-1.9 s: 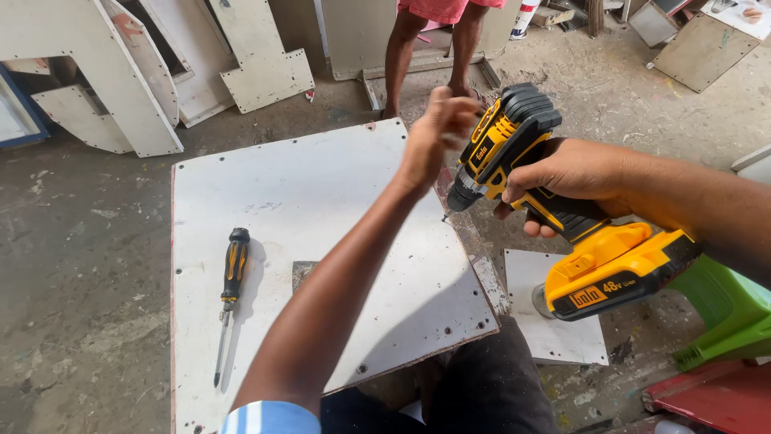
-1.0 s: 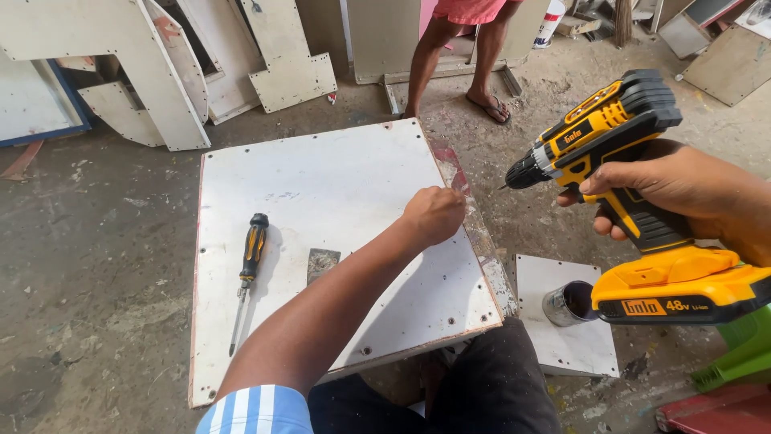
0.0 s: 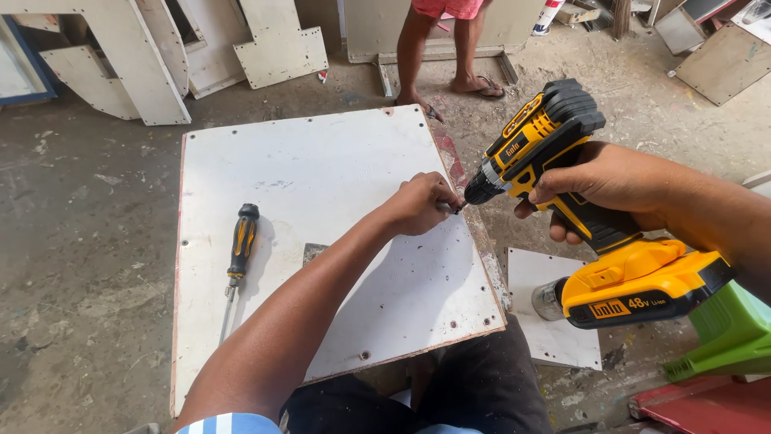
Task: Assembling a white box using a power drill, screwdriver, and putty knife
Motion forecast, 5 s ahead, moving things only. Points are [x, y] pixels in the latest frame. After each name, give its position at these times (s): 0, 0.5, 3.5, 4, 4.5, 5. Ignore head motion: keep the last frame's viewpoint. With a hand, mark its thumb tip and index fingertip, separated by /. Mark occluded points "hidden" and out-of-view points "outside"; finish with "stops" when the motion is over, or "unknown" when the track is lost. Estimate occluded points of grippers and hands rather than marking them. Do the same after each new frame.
yellow and black cordless drill: [588, 207] [579, 200] hidden hidden hidden [586, 301]
small black screw: [458, 211] [455, 210] hidden hidden hidden [352, 252]
left hand: [438, 208]/[461, 208] [437, 208]/[457, 214] [451, 208]/[448, 215] [452, 207]/[456, 205] [364, 207]/[365, 207] [362, 169]/[359, 173]

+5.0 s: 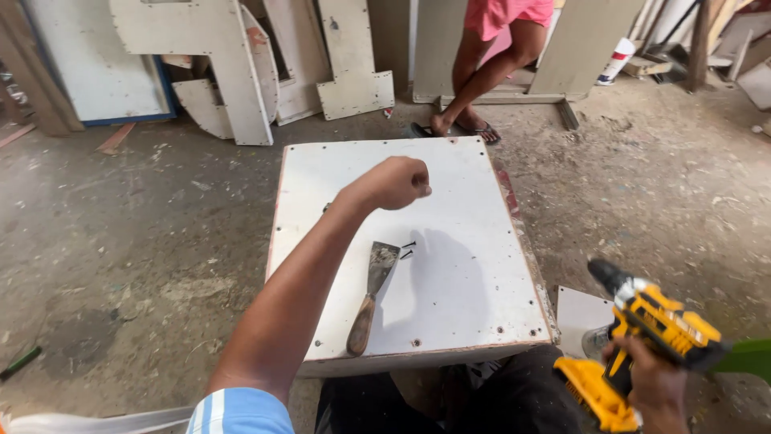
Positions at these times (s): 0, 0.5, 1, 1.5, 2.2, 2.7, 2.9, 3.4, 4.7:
yellow and black cordless drill: [638, 338] [608, 120] [553, 87] [556, 91] [546, 89] [547, 126] [542, 116] [536, 116] [545, 109]
left hand: [425, 184]/[422, 188] [477, 165]/[489, 139] [485, 142]/[497, 132] [488, 145]/[496, 139] [482, 142]/[489, 140] [518, 43]/[523, 84] [510, 42]/[528, 76] [494, 47]/[508, 82] [498, 39]/[510, 75]
right hand: [623, 334]/[623, 328] [591, 144]/[575, 132] [537, 105]/[527, 105] [541, 105]/[528, 106] [532, 104]/[523, 104] [504, 99]/[510, 114] [504, 95]/[503, 115] [493, 98]/[496, 119] [499, 90]/[500, 109]

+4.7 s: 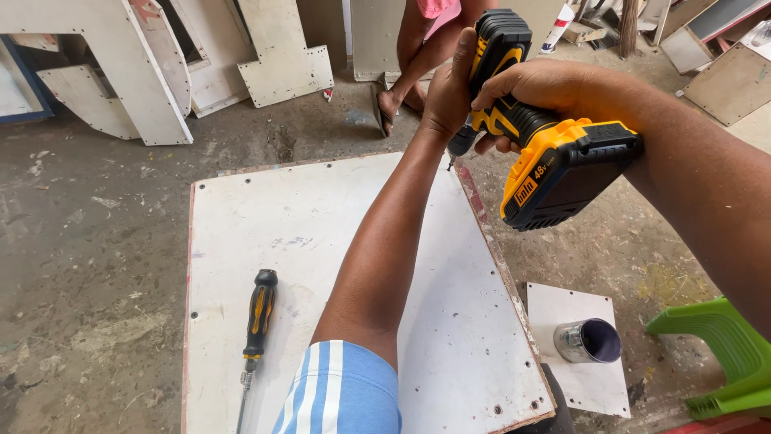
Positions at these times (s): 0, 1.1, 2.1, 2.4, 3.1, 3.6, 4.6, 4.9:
yellow and black cordless drill: [530, 127] [530, 123] [760, 220] [742, 231] [373, 239] [399, 236] [353, 258] [353, 258]
left hand: [467, 34]/[482, 79] [478, 26]/[483, 77] [468, 151]/[459, 170] [429, 174]/[409, 138] outside/[303, 417] [315, 395]/[333, 373] [317, 373]/[325, 354] [302, 361]/[315, 355]
right hand: [471, 104]/[471, 125] [481, 99]/[480, 124] [748, 177]/[682, 166] [702, 237]/[724, 180] [376, 251]/[309, 210] [387, 246]/[337, 207] [370, 331]/[361, 311] [380, 326]/[386, 315]

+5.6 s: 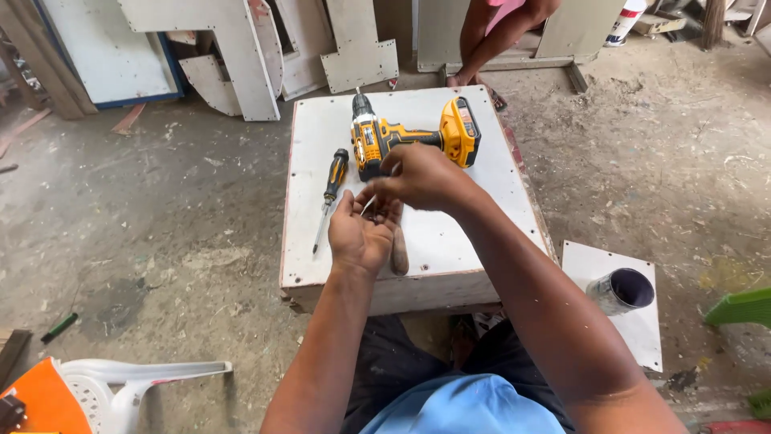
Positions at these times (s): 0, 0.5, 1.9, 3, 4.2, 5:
putty knife with wooden handle: [399, 251] [471, 236] [594, 280] hidden [611, 245] [607, 271]
left hand: [347, 192]/[368, 191] [364, 159]/[376, 166] [521, 233]/[516, 193] [519, 236]/[516, 193] [514, 248]/[517, 192] [515, 237]/[518, 190]
right hand: [375, 184]/[387, 173] [461, 227]/[460, 203] [544, 241]/[551, 261] [548, 246]/[552, 244] [578, 261]/[550, 244] [548, 238]/[558, 258]

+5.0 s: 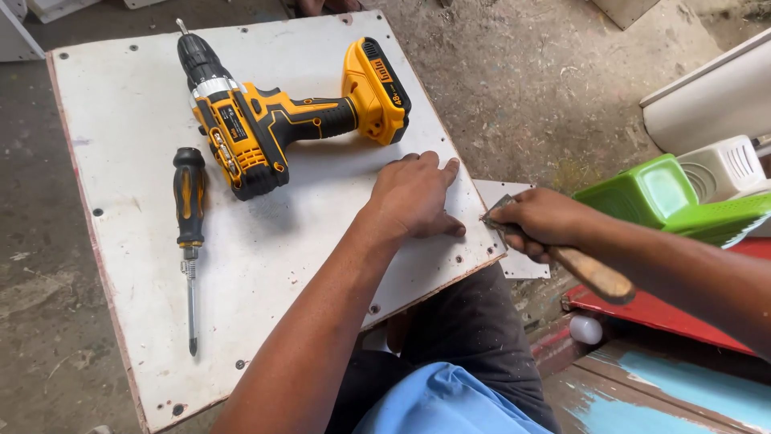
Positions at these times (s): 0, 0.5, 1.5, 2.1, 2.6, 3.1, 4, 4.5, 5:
putty knife with wooden handle: [564, 251] [544, 243] [506, 228] [567, 245] [553, 257] [567, 241] [483, 214] [582, 204] [579, 200]
right hand: [494, 215]/[510, 240] [498, 218]/[495, 215] [509, 233]/[502, 221] [487, 211]/[496, 231] [494, 216]/[496, 235] [494, 222]/[507, 230] [490, 218]/[494, 215] [508, 230]/[495, 228] [501, 226]/[491, 224]

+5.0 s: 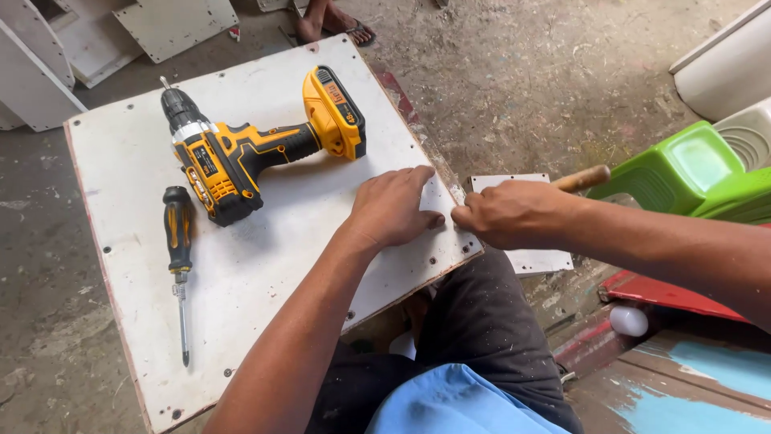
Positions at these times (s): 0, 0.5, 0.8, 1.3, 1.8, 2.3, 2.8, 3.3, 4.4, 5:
putty knife with wooden handle: [554, 187] [530, 256] [531, 253] [573, 206] [536, 253] [474, 175] [483, 151] [474, 168] [471, 91] [489, 155]
left hand: [436, 219]/[430, 173] [441, 215]/[431, 171] [440, 216]/[431, 173] [442, 190]/[426, 174] [430, 195]/[422, 164] [414, 179]/[387, 145] [415, 185]/[390, 150] [417, 185]/[393, 150] [412, 185]/[390, 154] [421, 186]/[394, 151]
right hand: [480, 221]/[472, 220] [467, 211]/[477, 225] [463, 208]/[465, 218] [544, 144]/[544, 146] [475, 211]/[478, 215] [423, 146]/[433, 160] [416, 139]/[432, 151] [417, 144]/[431, 163] [450, 136]/[444, 137] [417, 142]/[432, 155]

